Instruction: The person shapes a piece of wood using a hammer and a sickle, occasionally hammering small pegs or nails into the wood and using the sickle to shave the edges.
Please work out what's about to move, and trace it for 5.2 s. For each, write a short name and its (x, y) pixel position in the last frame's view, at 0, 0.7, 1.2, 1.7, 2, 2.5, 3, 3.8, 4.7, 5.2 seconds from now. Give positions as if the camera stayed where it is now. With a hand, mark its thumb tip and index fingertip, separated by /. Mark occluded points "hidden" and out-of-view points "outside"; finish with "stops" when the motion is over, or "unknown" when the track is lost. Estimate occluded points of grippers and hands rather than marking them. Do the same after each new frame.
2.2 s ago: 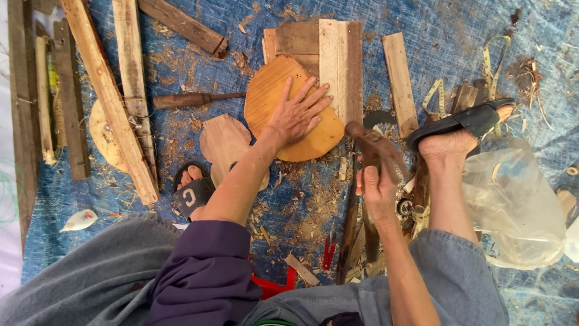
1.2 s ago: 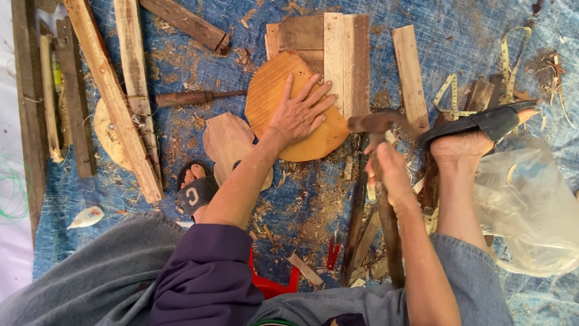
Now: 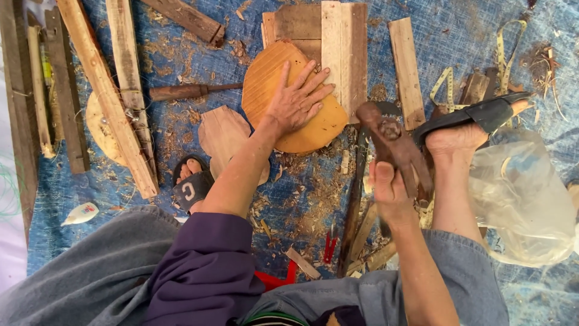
round yellow-brown wooden board: (294, 98) (296, 99) (297, 104) (333, 160) (351, 182) (355, 192) (345, 183) (331, 176) (308, 71) (308, 70)
claw hammer with wooden handle: (394, 172) (352, 214) (335, 230) outside outside outside outside outside (343, 218) (390, 150)
left hand: (321, 108)/(338, 89) (327, 146)/(335, 115) (303, 130)/(326, 111) (299, 169)/(299, 126) (311, 173)/(316, 138) (312, 170)/(320, 148) (299, 156)/(309, 144) (308, 163)/(306, 149) (333, 124)/(339, 97) (328, 103)/(338, 78)
right hand: (366, 165)/(359, 175) (342, 184)/(346, 185) (316, 204)/(328, 197) (409, 188)/(383, 175) (423, 209)/(406, 185) (430, 213)/(420, 198) (417, 202)/(408, 187) (395, 184)/(388, 174) (326, 198)/(334, 191) (367, 135)/(366, 136)

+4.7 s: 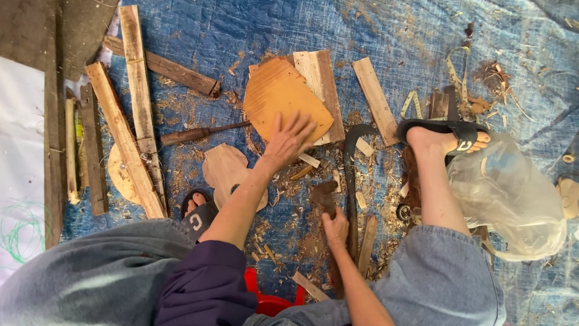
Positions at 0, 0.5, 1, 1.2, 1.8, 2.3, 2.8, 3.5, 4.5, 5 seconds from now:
round yellow-brown wooden board: (286, 103) (286, 103) (288, 104) (287, 102) (288, 103) (289, 104) (304, 109) (321, 120) (325, 122) (311, 129)
claw hammer with wooden handle: (332, 222) (348, 150) (353, 153) (346, 156) (345, 176) (319, 231) (318, 232) (357, 210) (327, 235) (321, 219)
long-handled curved sickle: (350, 190) (350, 190) (350, 190) (350, 190) (350, 190) (350, 190) (350, 190) (350, 190) (350, 190) (360, 177)
left hand: (313, 143)/(314, 120) (307, 126)/(311, 105) (307, 126)/(312, 106) (306, 126)/(313, 106) (305, 123)/(313, 105) (249, 109)/(246, 108) (275, 117)/(271, 117) (302, 131)/(292, 120) (315, 120)/(308, 86) (334, 135)/(347, 98)
right hand: (320, 214)/(328, 208) (342, 147)/(343, 150) (345, 137)/(343, 149) (331, 147)/(334, 150) (331, 164)/(332, 178) (303, 221)/(312, 230) (303, 226)/(315, 226) (349, 198)/(354, 192) (310, 214)/(316, 223) (342, 194)/(358, 187)

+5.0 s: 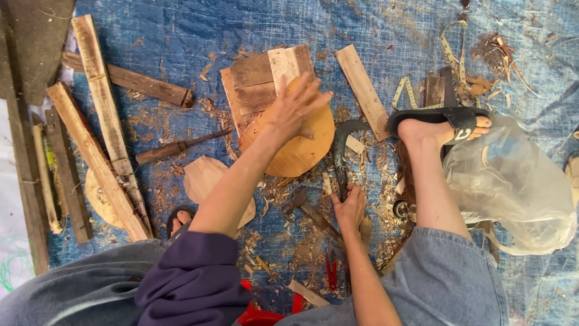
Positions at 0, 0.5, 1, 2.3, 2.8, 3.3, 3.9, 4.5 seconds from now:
round yellow-brown wooden board: (289, 134) (287, 133) (272, 130) (261, 82) (294, 79) (311, 51) (250, 109) (264, 113)
long-handled curved sickle: (343, 186) (356, 175) (392, 241) outside outside outside (373, 58) (331, 35)
left hand: (315, 138)/(325, 96) (298, 121)/(291, 94) (272, 125)/(274, 118) unknown
right hand: (333, 195)/(349, 187) (347, 182)/(346, 182) (362, 157)/(364, 139) (314, 64)/(316, 49) (338, 70)/(335, 65) (350, 33)/(356, 17) (295, 66)/(301, 40) (306, 84)/(309, 65)

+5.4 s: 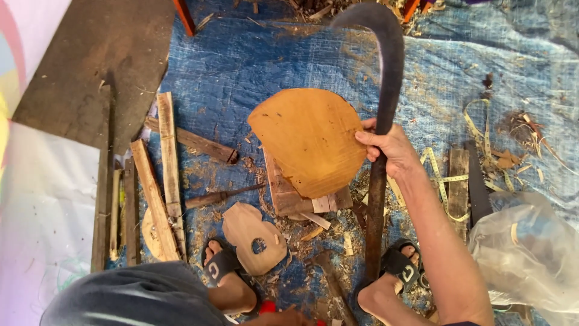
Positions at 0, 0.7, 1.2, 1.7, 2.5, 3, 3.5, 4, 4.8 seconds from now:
round yellow-brown wooden board: (309, 141) (286, 191) (284, 218) (282, 208) (283, 230) (274, 231) (263, 222) (267, 200) (300, 173)
long-handled curved sickle: (382, 140) (363, 196) (359, 220) (389, 206) (364, 215) (339, 217) (323, 218) (319, 213) (340, 212)
right hand: (354, 133)/(359, 124) (335, 189)/(343, 183) (331, 212)/(335, 201) (389, 209)/(370, 197) (359, 218)/(346, 210) (335, 224)/(327, 220) (321, 226)/(318, 200) (317, 221)/(316, 213) (334, 214)/(336, 210)

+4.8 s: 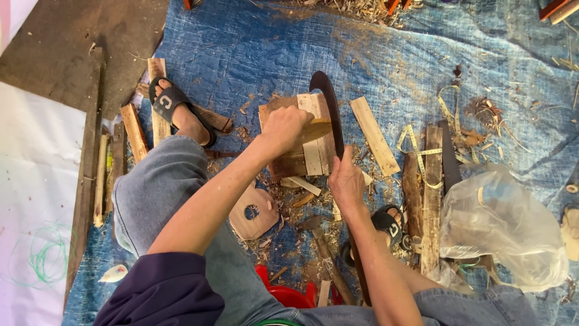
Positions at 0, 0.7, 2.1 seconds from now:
round yellow-brown wooden board: (300, 129) (316, 120) (307, 139)
long-handled curved sickle: (340, 156) (362, 154) (355, 165)
left hand: (300, 134)/(303, 126) (304, 129)/(310, 117) (314, 135)/(310, 133)
right hand: (335, 156)/(337, 154) (350, 158)/(347, 154) (349, 164)/(358, 153)

